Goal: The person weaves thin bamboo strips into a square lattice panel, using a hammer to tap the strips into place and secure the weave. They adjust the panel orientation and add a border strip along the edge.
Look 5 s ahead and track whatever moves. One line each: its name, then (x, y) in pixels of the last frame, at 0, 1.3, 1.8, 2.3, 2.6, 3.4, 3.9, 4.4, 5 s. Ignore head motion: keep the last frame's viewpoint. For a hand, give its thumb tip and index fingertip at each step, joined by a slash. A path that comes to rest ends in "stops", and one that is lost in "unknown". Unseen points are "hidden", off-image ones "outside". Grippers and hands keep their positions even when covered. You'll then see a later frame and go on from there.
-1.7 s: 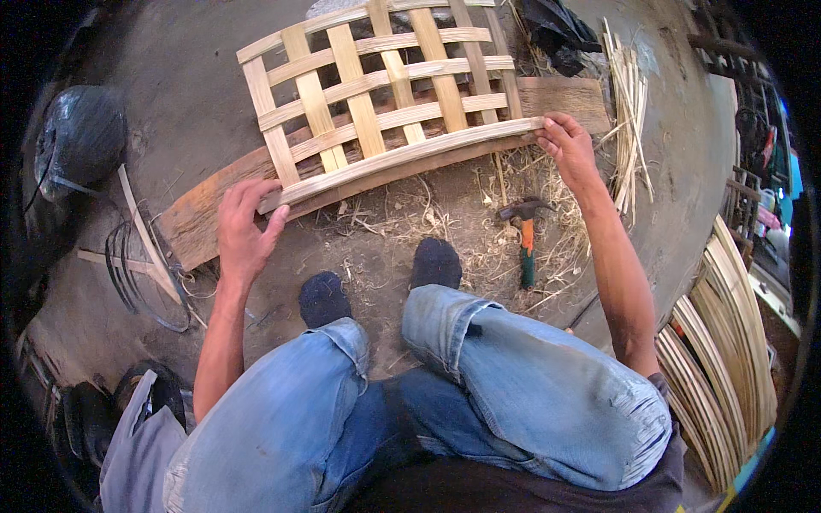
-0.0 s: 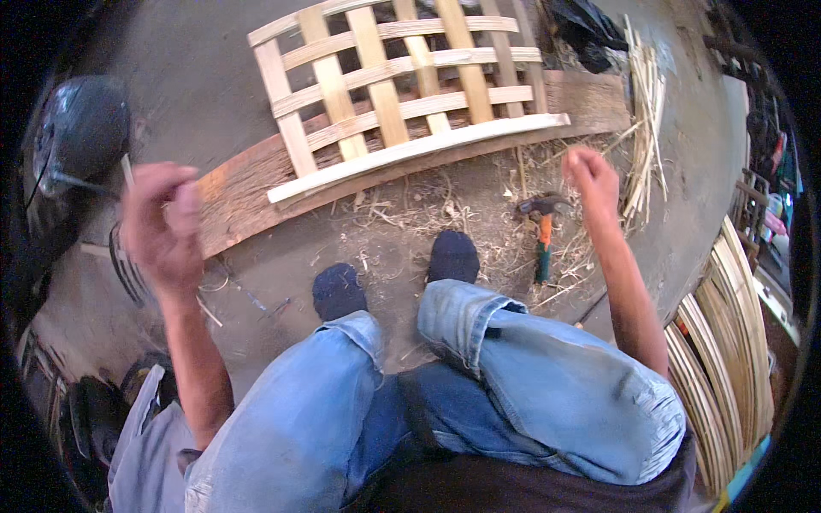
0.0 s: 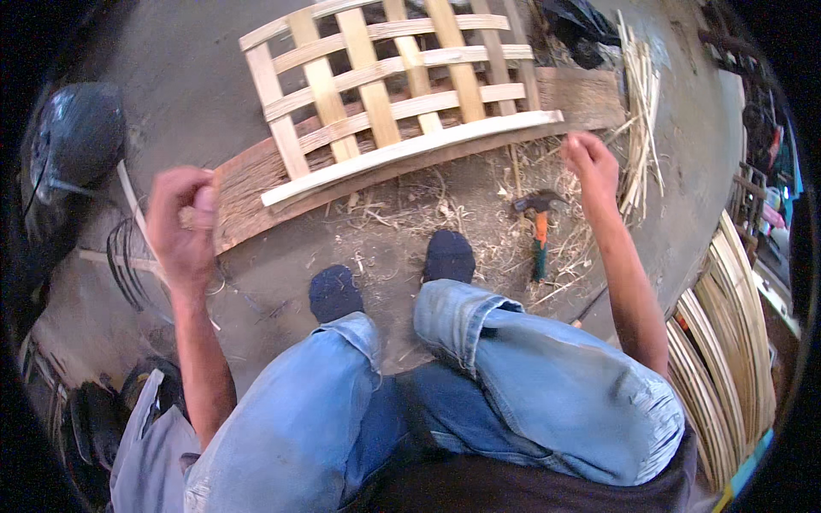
left hand: (203, 188)/(201, 176) (281, 199)/(274, 186) (283, 201)/(288, 178) (302, 194)/(299, 176) (304, 193)/(300, 175) (286, 200)/(278, 178) (230, 235)/(227, 239) (287, 254)/(274, 242) (270, 202)/(260, 183)
right hand: (571, 141)/(565, 140) (566, 114)/(564, 111) (566, 110)/(564, 106) (567, 111)/(566, 105) (569, 109)/(567, 104) (591, 141)/(586, 134) (537, 240)/(546, 233) (576, 191)/(580, 189) (562, 111)/(563, 102)

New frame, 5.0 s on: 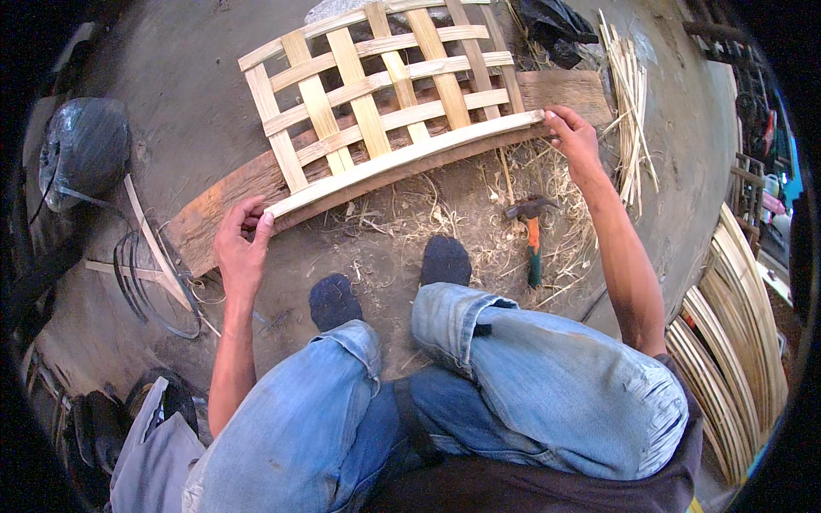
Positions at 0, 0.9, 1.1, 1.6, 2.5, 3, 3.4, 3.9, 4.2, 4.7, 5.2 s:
long pale bamboo border strip: (408, 153) (415, 151) (413, 150) (413, 152) (377, 160) (377, 160) (377, 160) (377, 160) (377, 160) (377, 160) (408, 154)
left hand: (270, 218)/(260, 200) (283, 217)/(276, 197) (283, 219)/(276, 198) (282, 217)/(275, 200) (258, 205)/(246, 185) (257, 290)/(248, 290) (366, 489)/outside (363, 498)/outside (373, 512)/outside (309, 388)/(300, 386) (296, 202)/(291, 192)
right hand: (545, 115)/(546, 107) (527, 131)/(538, 109) (535, 123)/(540, 107) (543, 117)/(540, 110) (565, 228)/(565, 226) (538, 231)/(540, 233) (540, 244)/(543, 242) stops

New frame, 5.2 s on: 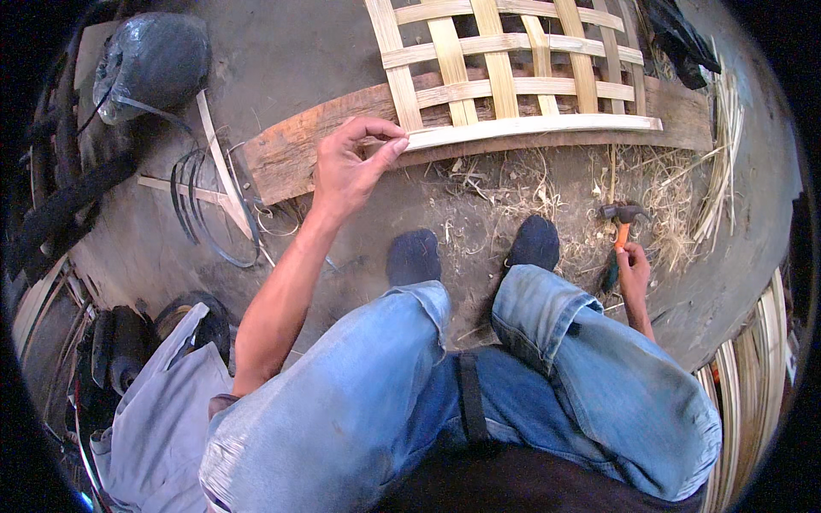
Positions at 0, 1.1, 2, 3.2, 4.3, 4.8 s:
left hand: (402, 145)/(397, 133) (407, 144)/(402, 134) (401, 143)/(399, 134) (404, 146)/(399, 139) (384, 143)/(375, 137) (363, 126)/(354, 122)
right hand: (620, 250)/(620, 247) (620, 247)/(621, 247) (672, 128)/(668, 119) (659, 122)/(655, 116) (666, 126)/(663, 117) (678, 120)/(671, 111)

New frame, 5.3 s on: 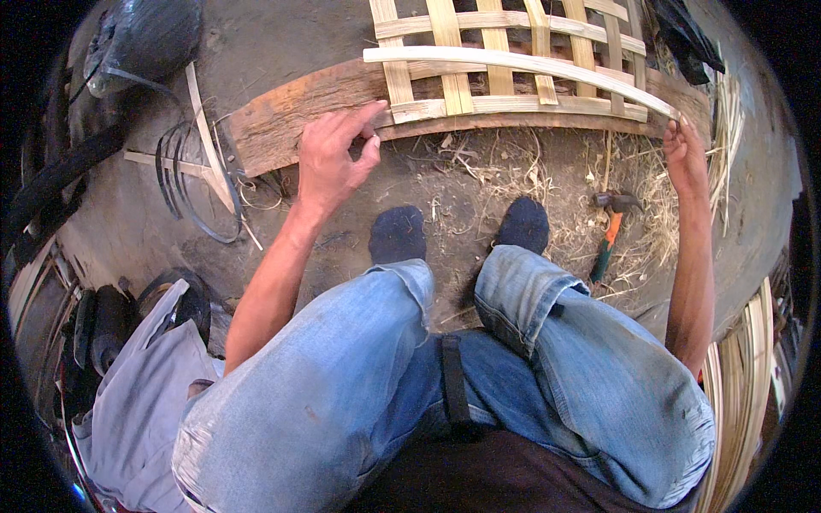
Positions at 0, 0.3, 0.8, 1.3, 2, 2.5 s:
long pale bamboo border strip: (529, 62) (524, 68) (529, 69) (517, 206) (512, 228) (512, 228)
left hand: (370, 139)/(380, 103) (377, 140)/(393, 107) (380, 140)/(395, 112) (378, 141)/(393, 112) (376, 140)/(389, 109) (371, 137)/(380, 110)
right hand: (682, 123)/(676, 112) (674, 124)/(669, 116) (680, 122)/(675, 110) (679, 150)/(671, 138) (452, 121)/(448, 103) (475, 119)/(475, 101)

